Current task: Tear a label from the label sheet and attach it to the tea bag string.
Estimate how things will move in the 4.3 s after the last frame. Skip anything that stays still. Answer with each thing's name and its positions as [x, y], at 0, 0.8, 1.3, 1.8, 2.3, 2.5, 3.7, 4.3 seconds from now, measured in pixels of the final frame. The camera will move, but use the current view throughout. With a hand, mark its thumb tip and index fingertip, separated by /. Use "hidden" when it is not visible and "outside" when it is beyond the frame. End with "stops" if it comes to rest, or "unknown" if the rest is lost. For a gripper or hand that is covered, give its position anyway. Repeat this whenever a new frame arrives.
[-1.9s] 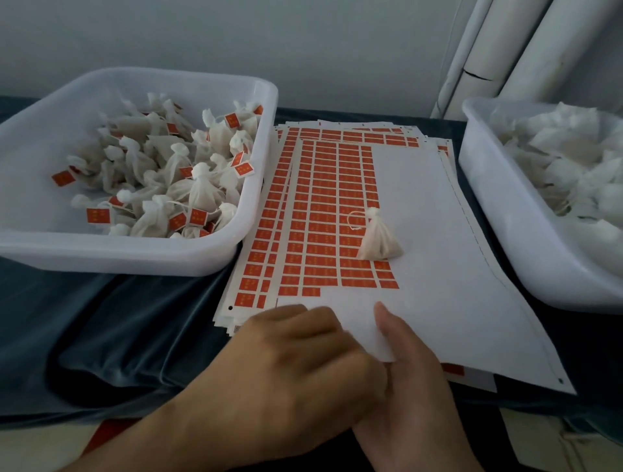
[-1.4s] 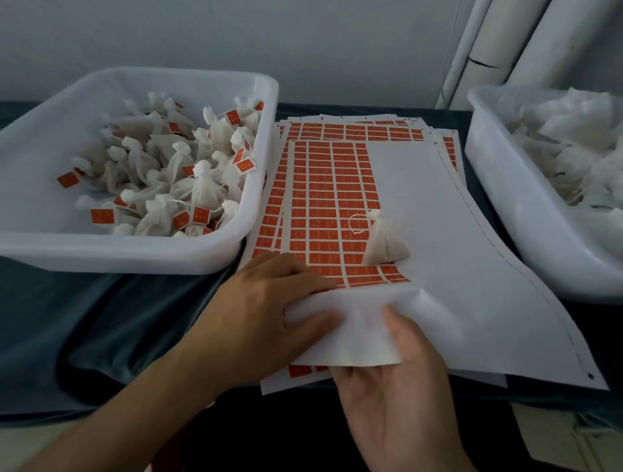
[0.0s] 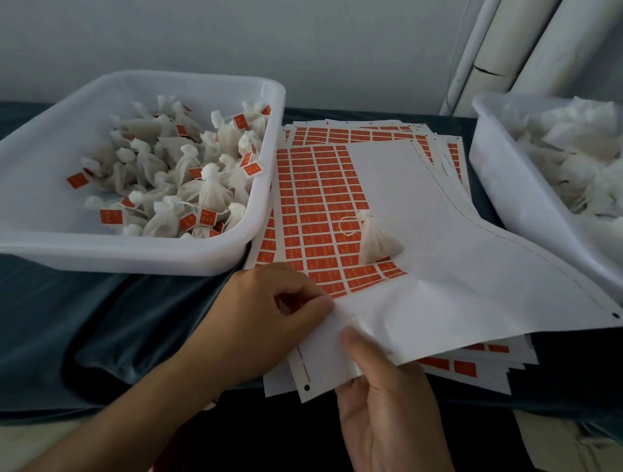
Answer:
red and white label sheet: [389, 236] [392, 238] [393, 240] [392, 238] [391, 238] [390, 237] [379, 257] [379, 257]
left hand: [335, 301]/[332, 302] [337, 311]/[334, 303] [349, 320]/[338, 302] [352, 324]/[341, 298] [337, 306]/[333, 305] [329, 296]/[323, 303] [373, 208]/[366, 207] [369, 179]/[363, 177]
right hand: [340, 332]/[354, 293] [360, 315]/[360, 291] [358, 320]/[360, 295] [361, 314]/[357, 291] [353, 322]/[360, 293] [348, 317]/[354, 297] [425, 172]/[393, 196] [383, 159]/[367, 175]

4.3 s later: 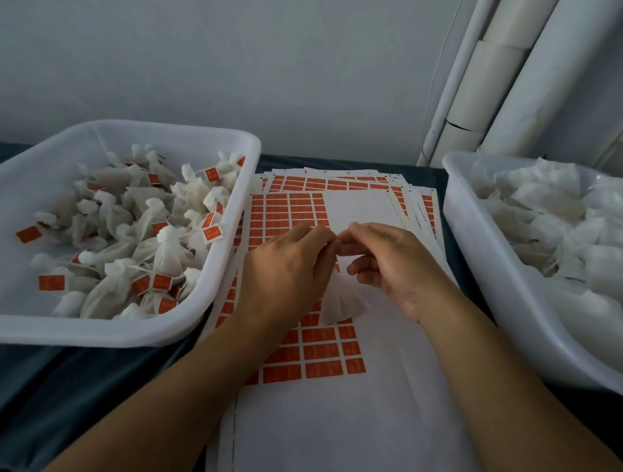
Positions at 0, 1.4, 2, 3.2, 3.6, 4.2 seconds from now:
white drawstring tea bag: [339, 300] [333, 289] [323, 310] [321, 319] [306, 278] [301, 266]
small red label: hidden [347, 227] [333, 241] [323, 250] [321, 244] [331, 230]
left hand: [336, 241]/[332, 237] [322, 251]/[332, 248] [330, 261]/[342, 237] [341, 255]/[337, 214] [338, 253]/[332, 219] [337, 246]/[334, 235]
right hand: [351, 221]/[336, 236] [364, 221]/[370, 213] [350, 234]/[352, 220] [335, 240]/[335, 240] [336, 235]/[336, 233] [346, 231]/[343, 225]

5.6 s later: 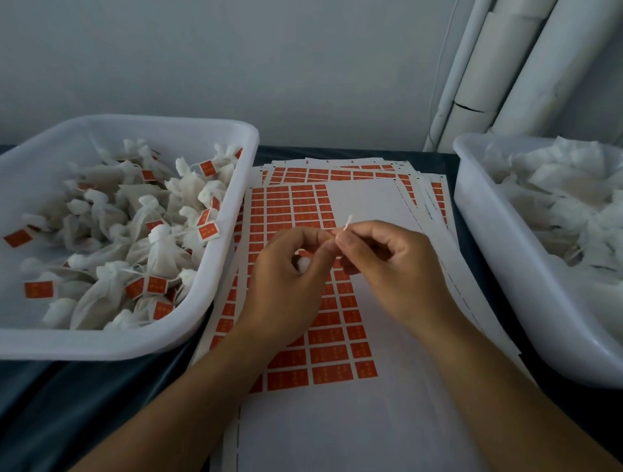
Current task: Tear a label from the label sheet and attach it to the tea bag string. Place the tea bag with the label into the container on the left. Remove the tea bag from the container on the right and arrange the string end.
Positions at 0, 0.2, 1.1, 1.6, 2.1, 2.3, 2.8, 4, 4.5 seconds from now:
white drawstring tea bag: [303, 266] [316, 268] [144, 216] [123, 241] [136, 244] stops
small red label: [336, 233] [344, 234] [180, 114] [136, 181] hidden hidden hidden hidden hidden
left hand: [334, 236]/[339, 244] [350, 253]/[342, 238] [338, 255]/[318, 234] unknown
right hand: [343, 233]/[335, 230] [352, 228]/[346, 229] [167, 118]/[164, 120] [123, 187]/[120, 154] [261, 117]/[271, 137] [406, 110]/[418, 147] [562, 216]/[578, 216] [517, 194]/[507, 184] [545, 120]/[554, 116]

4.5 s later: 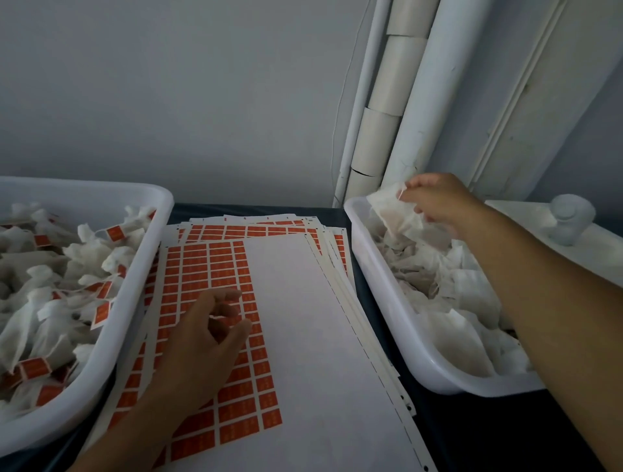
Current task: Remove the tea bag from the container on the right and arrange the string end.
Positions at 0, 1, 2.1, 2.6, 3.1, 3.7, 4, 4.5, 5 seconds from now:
white drawstring tea bag: [397, 210] [219, 299] [225, 312] [226, 313] [227, 318] [235, 324] [254, 315] [234, 317] [233, 286]
left hand: [249, 316]/[239, 291] [214, 286]/[220, 300] [229, 292]/[226, 302] [231, 295]/[229, 299] [231, 290]/[228, 295] [267, 324]/[253, 314] [252, 299]/[240, 282] [238, 293]/[247, 322] [230, 288]/[241, 299]
right hand: [397, 194]/[401, 192] [228, 267]/[221, 274] [237, 271]/[228, 279] [241, 269]/[230, 277] [261, 255]/[244, 260] [274, 258]/[275, 289] [281, 244]/[271, 275] [227, 298]/[228, 329] [261, 272]/[253, 299]

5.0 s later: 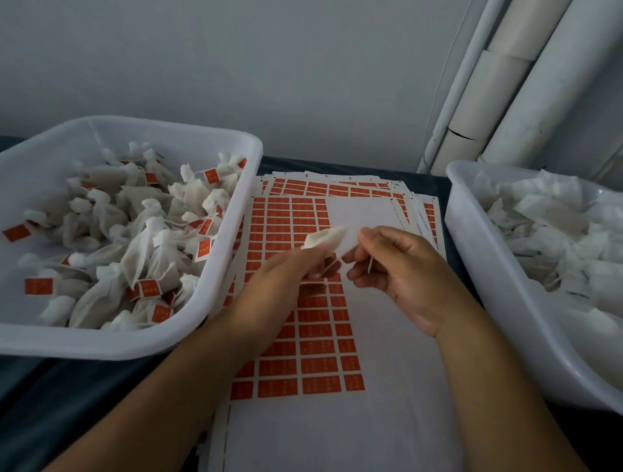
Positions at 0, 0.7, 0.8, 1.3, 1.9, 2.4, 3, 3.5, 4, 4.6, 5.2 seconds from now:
white drawstring tea bag: [325, 240] [352, 291] [347, 289] [335, 302] [330, 270] [356, 265] [338, 265] [337, 270] [343, 278] [342, 272] [341, 281]
left hand: [321, 242]/[331, 255] [343, 266]/[373, 290] [337, 261]/[369, 306] [321, 253]/[345, 280] [310, 228]/[332, 261] [331, 246]/[335, 259] [335, 240]/[344, 252] [327, 244]/[328, 254] [328, 249]/[330, 255] [334, 255]/[331, 239] [319, 257]/[326, 277]
right hand: [358, 229]/[347, 257] [333, 250]/[321, 267] [344, 242]/[328, 259] [331, 272]/[327, 268] [317, 267]/[316, 256] [355, 231]/[346, 251] [335, 238]/[335, 238] [339, 238]/[325, 251] [347, 244]/[321, 241] [347, 235]/[321, 249] [335, 250]/[336, 263]

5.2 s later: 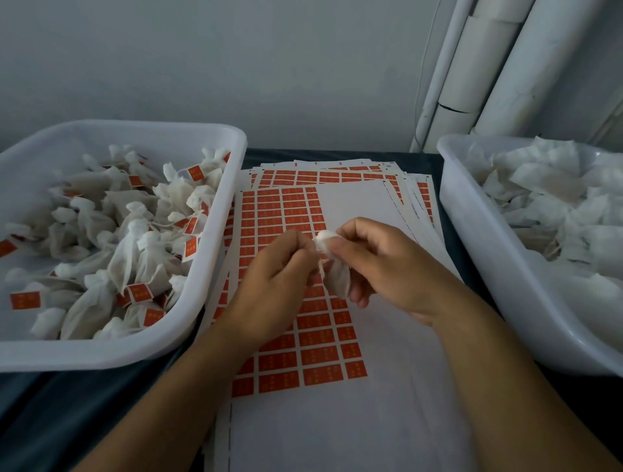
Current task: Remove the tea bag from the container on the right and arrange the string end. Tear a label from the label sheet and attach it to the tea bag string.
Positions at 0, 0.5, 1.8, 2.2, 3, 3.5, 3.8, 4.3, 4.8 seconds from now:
red and white label sheet: [349, 312] [349, 312] hidden [343, 323] [343, 324] [348, 323] [355, 322] stops
white drawstring tea bag: [335, 269] [373, 290] [357, 311] stops
small red label: hidden hidden [292, 359] [292, 359] [276, 364] [292, 369] [328, 317] [403, 214] [373, 214]
right hand: [325, 237]/[327, 251] [364, 305]/[351, 260] unknown

